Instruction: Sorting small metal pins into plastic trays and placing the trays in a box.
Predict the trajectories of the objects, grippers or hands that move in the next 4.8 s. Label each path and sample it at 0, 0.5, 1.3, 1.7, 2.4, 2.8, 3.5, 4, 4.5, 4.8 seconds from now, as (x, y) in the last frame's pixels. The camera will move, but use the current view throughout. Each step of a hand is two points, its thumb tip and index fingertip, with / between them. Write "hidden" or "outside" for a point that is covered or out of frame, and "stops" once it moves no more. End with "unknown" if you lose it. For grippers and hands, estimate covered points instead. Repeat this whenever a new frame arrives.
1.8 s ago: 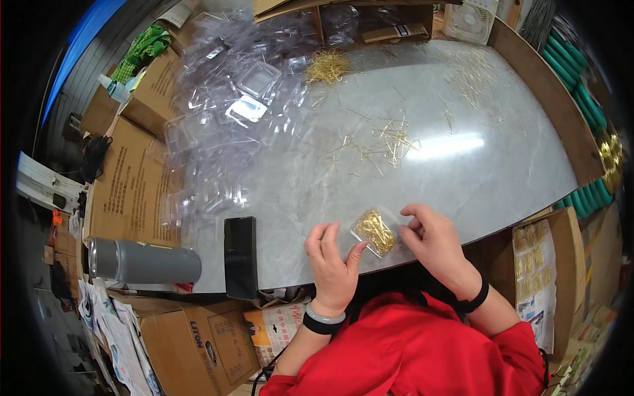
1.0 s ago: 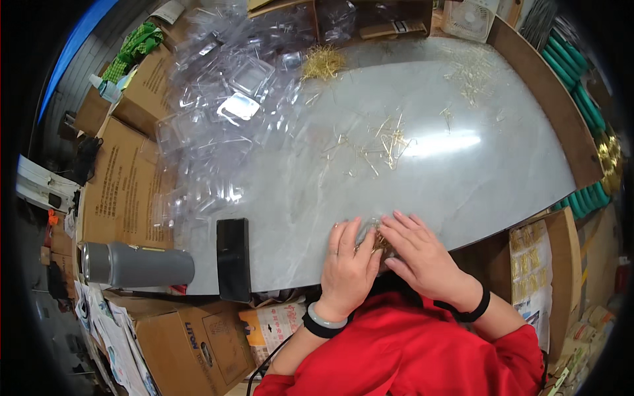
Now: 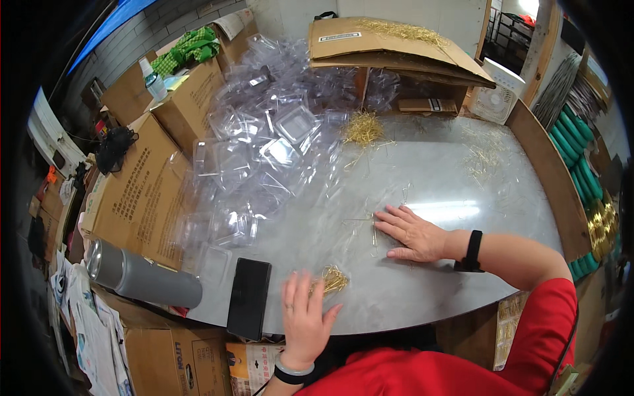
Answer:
bunch of loose gold pins: (384, 226) (391, 244) (396, 268) (402, 279) (408, 280) (401, 294) (413, 296) (403, 298) (406, 300) (410, 302)
left hand: (334, 306)/(321, 283) (371, 311)/(366, 289) (391, 310)/(375, 276) (405, 319)/(379, 277) (390, 309)/(397, 280) (386, 304)/(378, 273) (393, 304)/(396, 277) (383, 307)/(383, 276) (390, 310)/(389, 280) (394, 311)/(394, 282)
right hand: (387, 255)/(376, 220) (391, 272)/(373, 246) (403, 288)/(392, 256) (436, 299)/(435, 283) (409, 295)/(419, 255) (409, 308)/(409, 280) (415, 308)/(418, 279) (402, 307)/(405, 287) (410, 304)/(410, 290) (425, 304)/(428, 290)

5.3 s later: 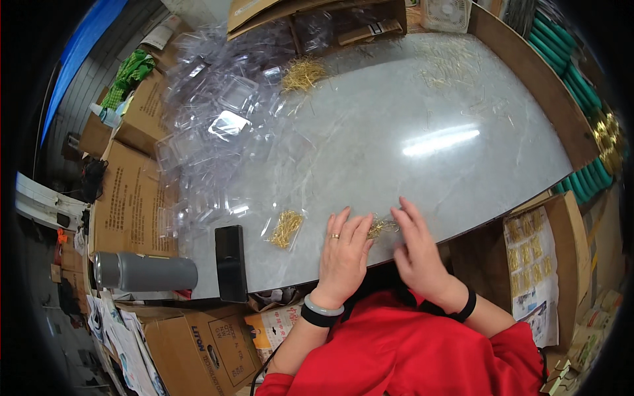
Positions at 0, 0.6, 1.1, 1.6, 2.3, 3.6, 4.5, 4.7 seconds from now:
bunch of loose gold pins: (379, 228) (366, 228) (352, 239) (355, 235) (364, 233) (367, 231) (387, 232) (394, 232)
left hand: (368, 241)/(369, 215) (364, 243)/(358, 210) (345, 258)/(323, 221) (355, 248)/(347, 218) (357, 245)/(345, 211) (358, 246)/(352, 232) (373, 249)/(369, 209) (378, 247)/(380, 213)
right hand: (403, 241)/(393, 208) (377, 244)/(367, 203) (374, 249)/(362, 225) (369, 244)/(358, 223) (377, 247)/(370, 226) (382, 247)/(375, 230) (391, 245)/(383, 224) (407, 243)/(405, 217)

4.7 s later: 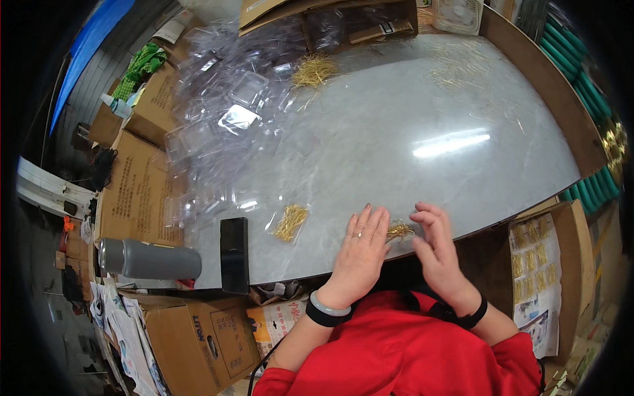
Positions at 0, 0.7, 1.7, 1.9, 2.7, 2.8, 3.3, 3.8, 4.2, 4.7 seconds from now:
clear plastic tray of gold pins: (290, 223) (290, 223) (298, 221) (317, 265) (354, 294) (352, 285) (355, 239) (365, 234) stops
bunch of loose gold pins: (398, 231) (379, 234) (371, 236) (370, 235) (361, 289) (357, 279) hidden hidden hidden hidden
left hand: (382, 246)/(385, 212) (372, 245)/(365, 211) (283, 238)/(289, 244) (297, 275)/(304, 279) (336, 293)/(343, 295) (334, 285)/(338, 285) (358, 251)/(347, 219) (360, 251)/(354, 220) unknown
right hand: (411, 243)/(409, 217) (390, 239)/(380, 220) (394, 240)/(379, 227) (395, 241)/(379, 227) (376, 294)/(363, 287) (372, 286)/(361, 280) (371, 241)/(363, 228) (391, 229)/(387, 212) (383, 224)/(379, 214) (384, 221)/(381, 209)

